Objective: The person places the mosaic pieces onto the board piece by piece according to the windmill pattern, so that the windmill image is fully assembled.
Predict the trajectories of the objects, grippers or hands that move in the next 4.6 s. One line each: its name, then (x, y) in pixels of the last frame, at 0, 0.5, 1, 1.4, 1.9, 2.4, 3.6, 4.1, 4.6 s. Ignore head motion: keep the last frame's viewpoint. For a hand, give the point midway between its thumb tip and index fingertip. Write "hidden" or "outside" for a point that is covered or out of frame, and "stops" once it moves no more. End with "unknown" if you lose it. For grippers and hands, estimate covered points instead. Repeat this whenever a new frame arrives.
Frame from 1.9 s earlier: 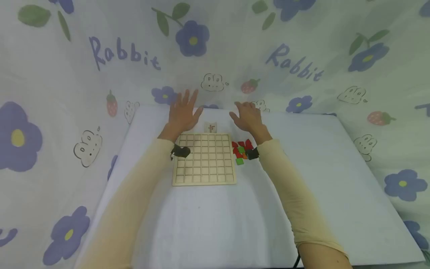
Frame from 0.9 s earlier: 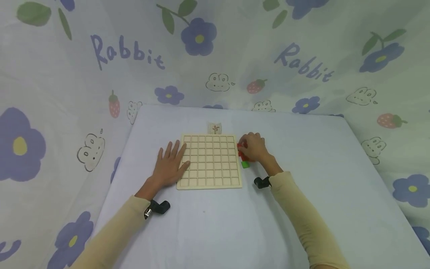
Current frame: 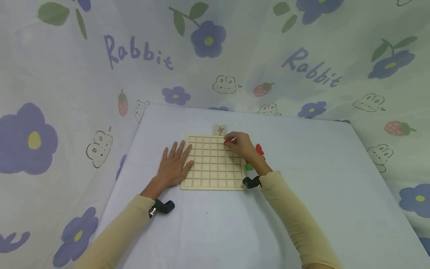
red quarter-circle mosaic piece: (226, 141) (214, 145) stops
red quarter-circle mosaic piece: hidden (251, 148) (251, 148) (251, 148) (252, 148) (252, 147) (248, 148) (230, 150) (215, 153)
right hand: (221, 141) (210, 143) (210, 145) (211, 145) (226, 143) (248, 149) (244, 150) (226, 151) (211, 153)

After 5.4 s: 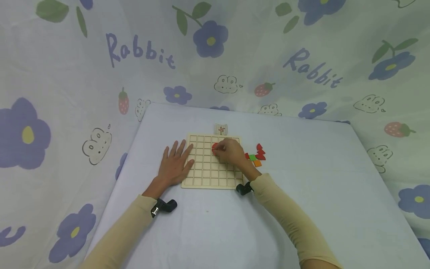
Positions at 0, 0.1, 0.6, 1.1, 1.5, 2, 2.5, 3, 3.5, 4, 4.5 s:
red quarter-circle mosaic piece: (259, 146) (259, 146) (259, 146) (259, 146) (259, 146) (259, 148) (263, 151) (255, 150) (233, 148) (223, 152) (223, 153)
right hand: (210, 152) (209, 152) (215, 150) (236, 148) (254, 145) (255, 149) (259, 153) (250, 150) (229, 147) (219, 151) (221, 151)

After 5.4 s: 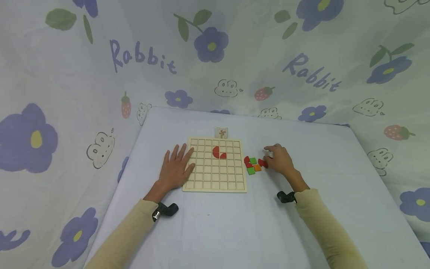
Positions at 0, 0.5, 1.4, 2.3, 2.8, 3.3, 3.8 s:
red quarter-circle mosaic piece: (261, 162) (260, 163) (249, 151) (230, 155) stops
right hand: (262, 154) (257, 163) (246, 152) (227, 153) (227, 155) (226, 156) (226, 160)

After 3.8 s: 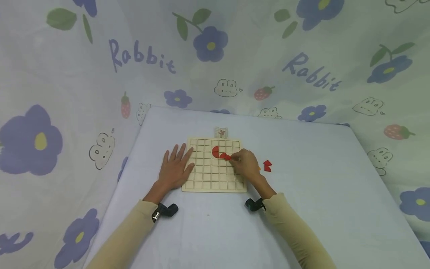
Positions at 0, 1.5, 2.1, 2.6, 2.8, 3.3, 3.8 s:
right hand: (226, 160) (227, 157) (247, 162) (246, 161) (243, 160) (242, 161) (241, 163)

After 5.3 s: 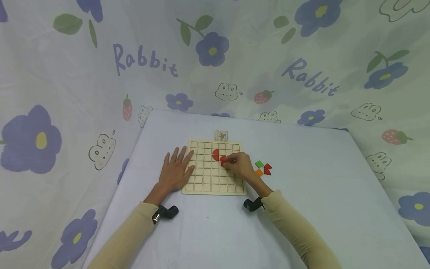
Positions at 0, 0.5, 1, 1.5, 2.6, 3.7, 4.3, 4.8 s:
red quarter-circle mosaic piece: (268, 167) (268, 167) (268, 167) (267, 165) (259, 159) (224, 171) stops
right hand: (219, 164) (219, 167) (233, 165) (258, 164) (253, 161) (220, 172) (217, 175) (224, 174)

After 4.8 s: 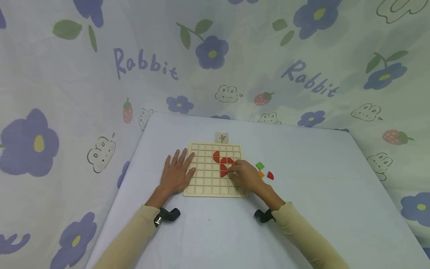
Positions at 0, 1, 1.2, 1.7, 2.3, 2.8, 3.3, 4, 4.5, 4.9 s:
red quarter-circle mosaic piece: (270, 176) (270, 174) (269, 174) (255, 161) (219, 163) (217, 166) stops
right hand: (224, 176) (264, 176) (265, 175) (250, 162) (217, 163) (213, 164) (210, 167) (211, 169) (217, 167) (238, 171)

